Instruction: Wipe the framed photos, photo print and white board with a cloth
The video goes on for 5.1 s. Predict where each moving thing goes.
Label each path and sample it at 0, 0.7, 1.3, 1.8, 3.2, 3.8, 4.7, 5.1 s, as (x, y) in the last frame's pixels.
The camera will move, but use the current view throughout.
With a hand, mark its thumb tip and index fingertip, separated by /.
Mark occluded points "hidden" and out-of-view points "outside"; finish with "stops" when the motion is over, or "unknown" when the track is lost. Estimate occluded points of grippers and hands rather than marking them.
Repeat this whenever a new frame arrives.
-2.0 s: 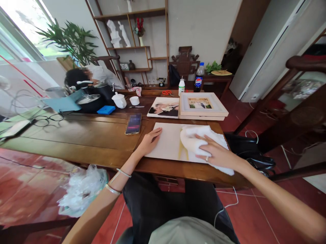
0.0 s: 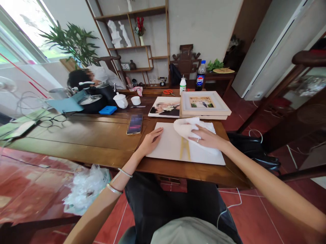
white cloth: (194, 132) (189, 149) (189, 139) (186, 130) (170, 128) (211, 133) (198, 133) (196, 147)
right hand: (190, 139)/(186, 136) (198, 167)/(190, 163) (193, 150)/(187, 147) (187, 140)/(177, 135) (158, 124)/(159, 124) (205, 135)/(201, 131) (203, 145)/(193, 141) (209, 160)/(200, 162)

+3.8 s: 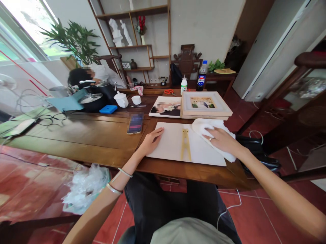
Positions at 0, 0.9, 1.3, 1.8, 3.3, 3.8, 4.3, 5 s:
white cloth: (212, 134) (199, 134) (197, 147) (195, 132) (182, 133) (176, 154) (182, 133) (180, 130)
right hand: (206, 135)/(202, 132) (204, 146)/(194, 142) (210, 161)/(201, 162) (201, 145)/(191, 141) (186, 143)/(178, 141) (174, 178)/(166, 172) (179, 146)/(171, 139) (175, 129)/(169, 126)

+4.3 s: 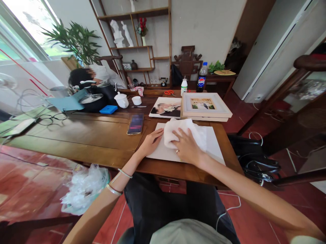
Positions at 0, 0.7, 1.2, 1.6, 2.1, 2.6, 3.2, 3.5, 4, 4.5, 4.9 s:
white cloth: (182, 134) (180, 131) (177, 127) (208, 134) (211, 149) (197, 128) (200, 146) (199, 131) (193, 143) (188, 152) (189, 132)
right hand: (179, 147)/(171, 140) (175, 130)/(169, 127) (173, 127)/(166, 126) (208, 136)/(203, 131) (212, 154)/(204, 153) (193, 137)/(185, 132) (199, 155)/(194, 155) (198, 142)/(189, 137) (206, 157)/(193, 159) (189, 176)/(180, 173) (182, 137)/(180, 133)

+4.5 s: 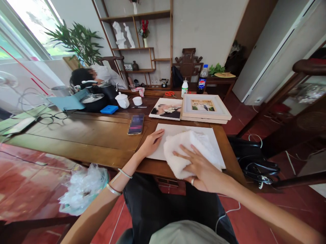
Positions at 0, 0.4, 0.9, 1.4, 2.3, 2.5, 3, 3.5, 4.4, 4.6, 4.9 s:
white cloth: (188, 152) (189, 132) (176, 155) (180, 137) (170, 127) (183, 128) (210, 151) (206, 135) (206, 140) (205, 134) (211, 154)
right hand: (189, 176)/(180, 174) (182, 137)/(180, 134) (180, 177)/(167, 172) (173, 150)/(166, 145) (164, 125)/(162, 124) (178, 126)/(176, 128) (215, 162)/(206, 163) (203, 139)/(200, 139) (207, 141)/(204, 138) (204, 133)/(201, 132) (223, 163)/(214, 167)

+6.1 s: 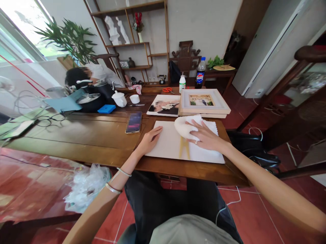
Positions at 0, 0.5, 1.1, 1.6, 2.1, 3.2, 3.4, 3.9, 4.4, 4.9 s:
white cloth: (193, 129) (192, 147) (188, 129) (183, 138) (178, 155) (177, 137) (169, 126) (191, 126) (206, 139) (203, 128)
right hand: (190, 140)/(187, 136) (201, 164)/(187, 158) (188, 139)/(181, 135) (188, 155)/(177, 149) (172, 176)/(168, 172) (170, 139)/(167, 138) (163, 124)/(162, 126) (184, 122)/(184, 124) (212, 155)/(201, 155) (205, 140)/(196, 139)

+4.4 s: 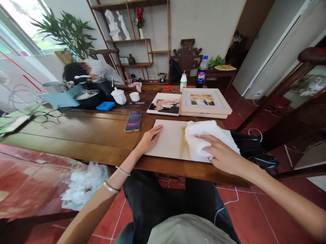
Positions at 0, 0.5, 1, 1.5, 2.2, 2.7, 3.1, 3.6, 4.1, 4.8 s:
white cloth: (207, 139) (204, 128) (207, 142) (208, 142) (196, 130) (200, 145) (193, 129) (191, 144) (183, 138) (179, 132)
right hand: (213, 156)/(201, 156) (205, 140)/(196, 139) (209, 155)/(203, 156) (202, 150)/(199, 150) (185, 129)/(182, 125) (198, 157)/(194, 151) (190, 132)/(188, 124) (195, 153)/(189, 146) (187, 152)/(174, 147) (174, 146)/(166, 141)

